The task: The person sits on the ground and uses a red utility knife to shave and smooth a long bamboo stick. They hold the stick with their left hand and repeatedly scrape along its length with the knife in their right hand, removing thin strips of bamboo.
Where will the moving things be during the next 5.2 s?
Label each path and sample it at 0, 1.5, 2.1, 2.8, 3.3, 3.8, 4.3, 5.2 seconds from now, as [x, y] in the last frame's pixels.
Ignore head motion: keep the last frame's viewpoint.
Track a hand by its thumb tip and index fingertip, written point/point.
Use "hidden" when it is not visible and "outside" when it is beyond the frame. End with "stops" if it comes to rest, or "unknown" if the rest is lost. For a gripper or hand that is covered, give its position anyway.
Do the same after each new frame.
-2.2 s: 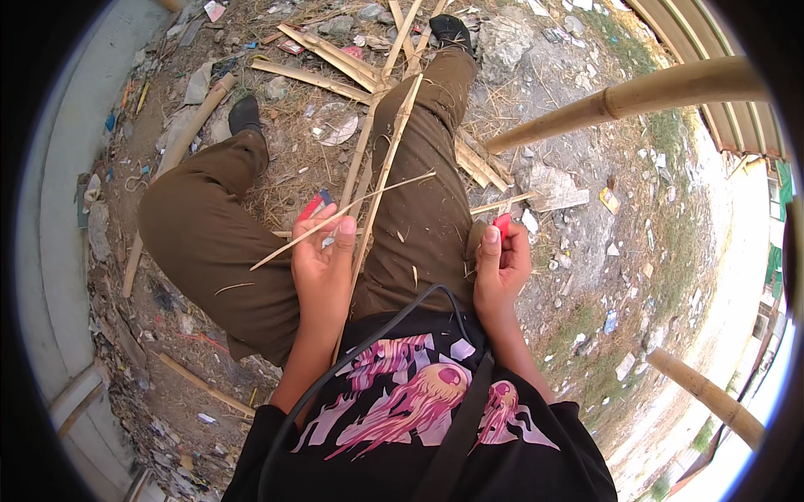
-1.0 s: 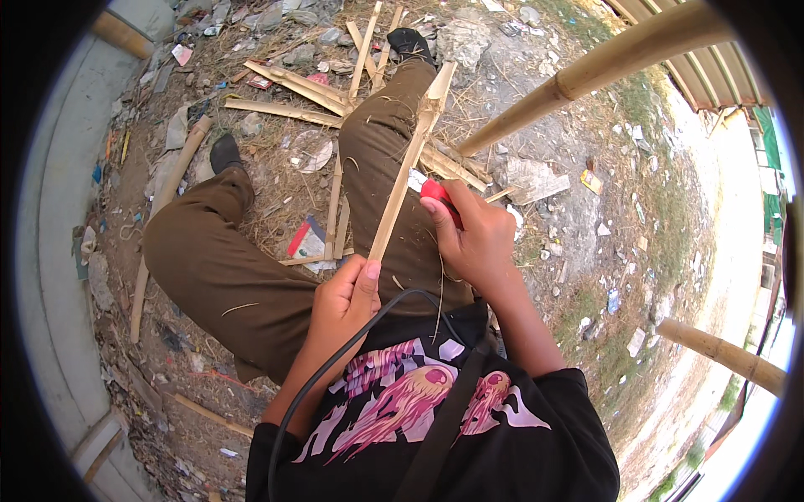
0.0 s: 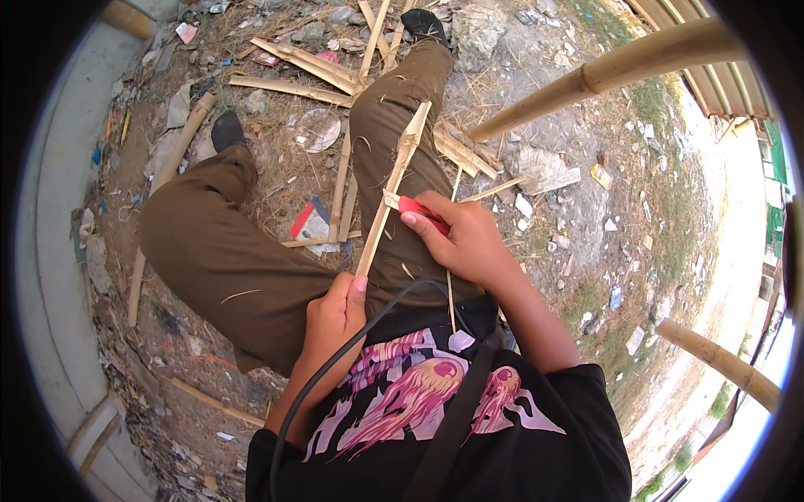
red utility knife: [421, 212] [417, 217] [423, 215] [429, 208] [433, 201] [452, 214] [434, 227] [423, 225]
long flat bamboo stick: [392, 188] [392, 186] [397, 190] [401, 206] [409, 205] [405, 205] [399, 189] [406, 190]
left hand: [362, 280]/[357, 301] [366, 282]/[361, 314] [367, 285]/[363, 310] [365, 304]/[361, 324] [369, 304]/[365, 326] [368, 301]/[365, 323] [365, 292]/[364, 320] [368, 299]/[362, 309]
right hand: [410, 219]/[420, 213] [405, 224]/[418, 212] [415, 219]/[418, 214] [411, 211]/[423, 208] [433, 208]/[432, 217] [451, 176]/[452, 230] [421, 230]/[434, 230] [412, 234]/[430, 230]

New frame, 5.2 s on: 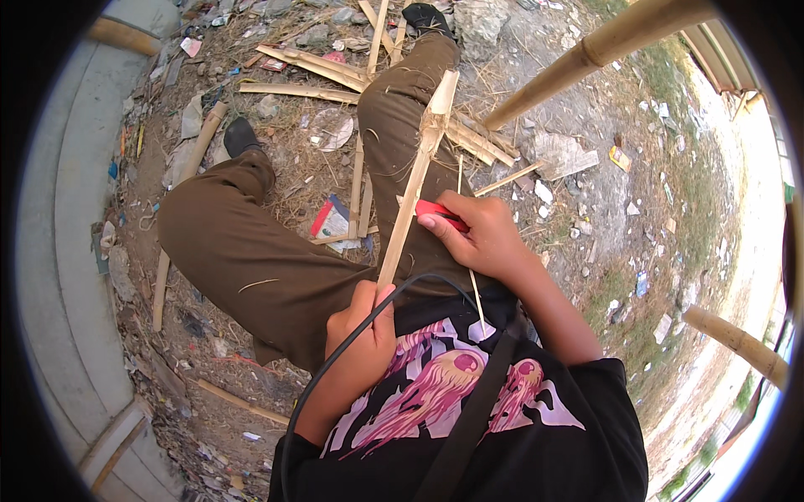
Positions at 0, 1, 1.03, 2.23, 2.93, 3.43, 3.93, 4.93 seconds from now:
red utility knife: [437, 213] [434, 213] [434, 214] [431, 219] [438, 197] [434, 226] [438, 208] [436, 222]
long flat bamboo stick: [416, 178] [409, 186] [410, 186] [409, 183] [413, 195] [412, 193] [420, 198] [407, 197]
left hand: [384, 290]/[379, 300] [389, 295]/[382, 306] [389, 295]/[382, 305] [375, 285]/[377, 318] [387, 303]/[383, 313] [387, 294]/[379, 320] [390, 298]/[386, 324] [387, 301]/[382, 311]
right hand: [425, 222]/[445, 219] [419, 221]/[441, 221] [419, 220]/[441, 220] [416, 229]/[441, 225] [421, 201]/[445, 212] [421, 235]/[450, 235] [431, 207]/[448, 222] [425, 230]/[460, 233]

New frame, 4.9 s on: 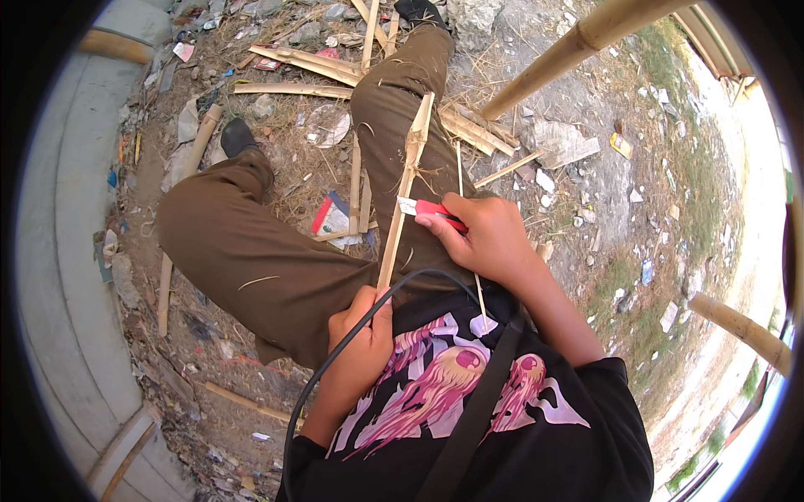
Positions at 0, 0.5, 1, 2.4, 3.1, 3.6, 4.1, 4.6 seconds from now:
red utility knife: [435, 213] [444, 194] [488, 200] [463, 181] [445, 179] [444, 185] [460, 187] [438, 182]
long flat bamboo stick: [404, 190] [417, 193] [404, 185] [425, 195] [420, 196] [420, 197] [406, 187] [417, 200]
left hand: [387, 296]/[383, 306] [392, 296]/[387, 315] [382, 290]/[383, 320] [400, 288]/[398, 301] [405, 286]/[401, 299] [400, 289]/[395, 306] [393, 284]/[386, 301] [401, 288]/[399, 299]
right hand: [424, 223]/[460, 224] [428, 199]/[452, 211] [491, 164]/[474, 221] [466, 180]/[474, 196] [446, 183]/[462, 191] [449, 185]/[464, 195] [461, 190]/[466, 204] [443, 184]/[457, 192]

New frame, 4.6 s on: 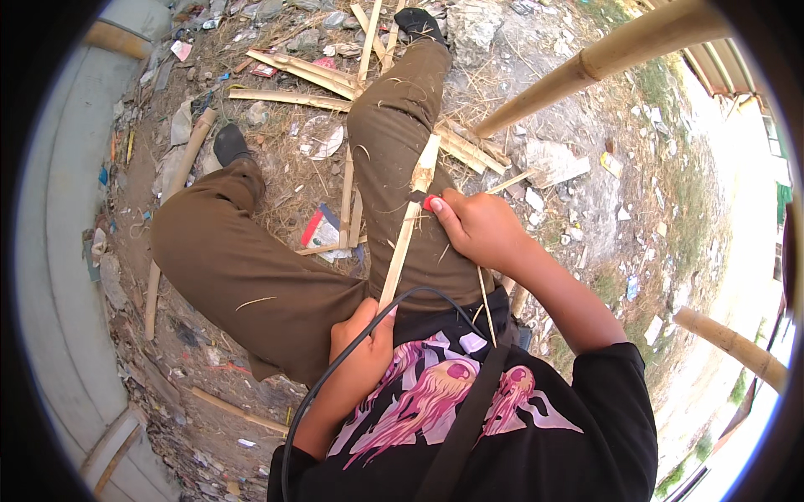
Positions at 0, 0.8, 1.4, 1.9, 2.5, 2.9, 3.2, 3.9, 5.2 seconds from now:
red utility knife: [431, 203] [434, 190] [438, 212] [442, 183] [433, 218] [445, 239] [465, 190] [433, 214] [442, 249]
long flat bamboo stick: [410, 221] [415, 208] [423, 209] [413, 203] [418, 213] [403, 203] [405, 202] [395, 195] [431, 171]
thin bamboo sliver: [480, 270] [480, 270] [480, 270] [480, 270] [480, 270] [480, 270] [432, 256] [406, 260] [436, 230]
left hand: [392, 307]/[390, 317] [388, 298]/[384, 328] [397, 300]/[395, 317] [391, 297]/[385, 322] [395, 299]/[384, 324] [384, 298]/[382, 325] [385, 297]/[380, 323] [380, 289]/[375, 319] [399, 301]/[396, 325]
right hand: [436, 206]/[450, 213] [435, 192]/[453, 205] [439, 208]/[452, 230] [441, 188]/[457, 203] [432, 222]/[454, 233] [442, 241]/[458, 247] [435, 209]/[456, 211] [411, 221]/[419, 228] [434, 260]/[449, 253]

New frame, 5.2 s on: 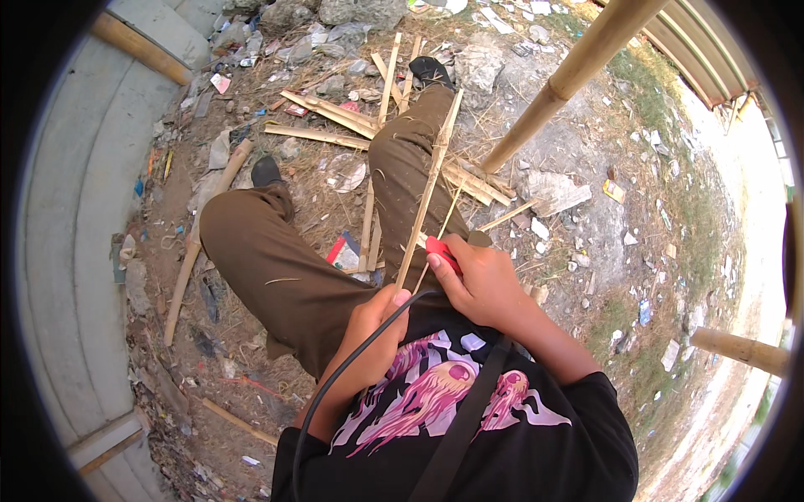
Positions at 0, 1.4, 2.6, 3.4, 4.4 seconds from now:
red utility knife: [441, 254] [419, 272] [435, 223] [452, 197] [453, 214]
long flat bamboo stick: [430, 187] [424, 192] [423, 199] [429, 200] [418, 213]
left hand: [403, 295]/[400, 318] [394, 296]/[393, 310] stops
right hand: [433, 261]/[448, 259] [420, 281]/[444, 270] [435, 229]/[462, 227] [458, 197]/[457, 203] [458, 200]/[458, 238]

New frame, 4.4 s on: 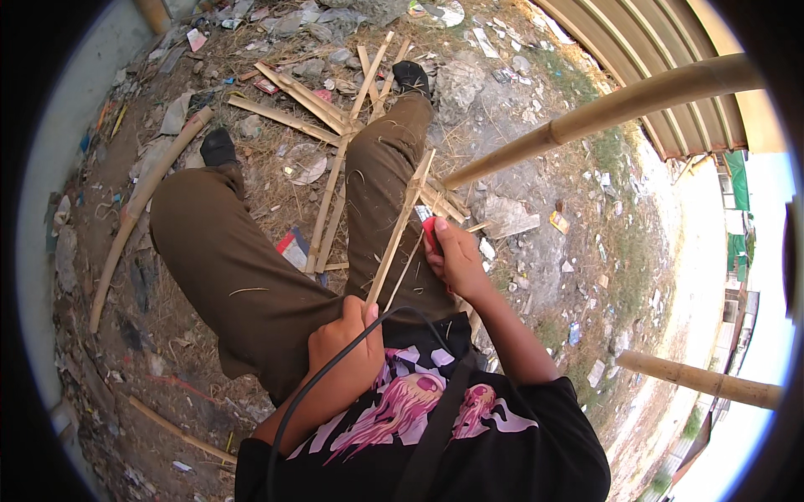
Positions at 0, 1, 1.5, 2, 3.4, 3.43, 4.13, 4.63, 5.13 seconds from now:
red utility knife: [431, 230] [411, 223] [430, 241] [450, 234] [521, 217] [518, 228] [416, 278] [493, 208] [460, 242]
long flat bamboo stick: [401, 225] [395, 228] [411, 239] [398, 227] [383, 226] [381, 234] [444, 169] [457, 212] [447, 192]
thin bamboo sliver: [412, 255] [412, 255] [412, 255] [398, 262] stops
left hand: [375, 309]/[363, 317] [377, 300]/[370, 314] [386, 305]/[372, 317] [377, 302]/[364, 311] [359, 327]/[357, 341] [353, 332]/[353, 346] [378, 289]/[384, 320] [384, 315]/[390, 340] [377, 310]/[381, 341]
right hand: [439, 217]/[431, 254] [415, 218]/[421, 238] [429, 225]/[438, 253] [451, 220]/[452, 249] [514, 218]/[506, 218] [512, 221]/[503, 220] [412, 295]/[419, 264] [468, 220]/[479, 210] [442, 262]/[456, 245]

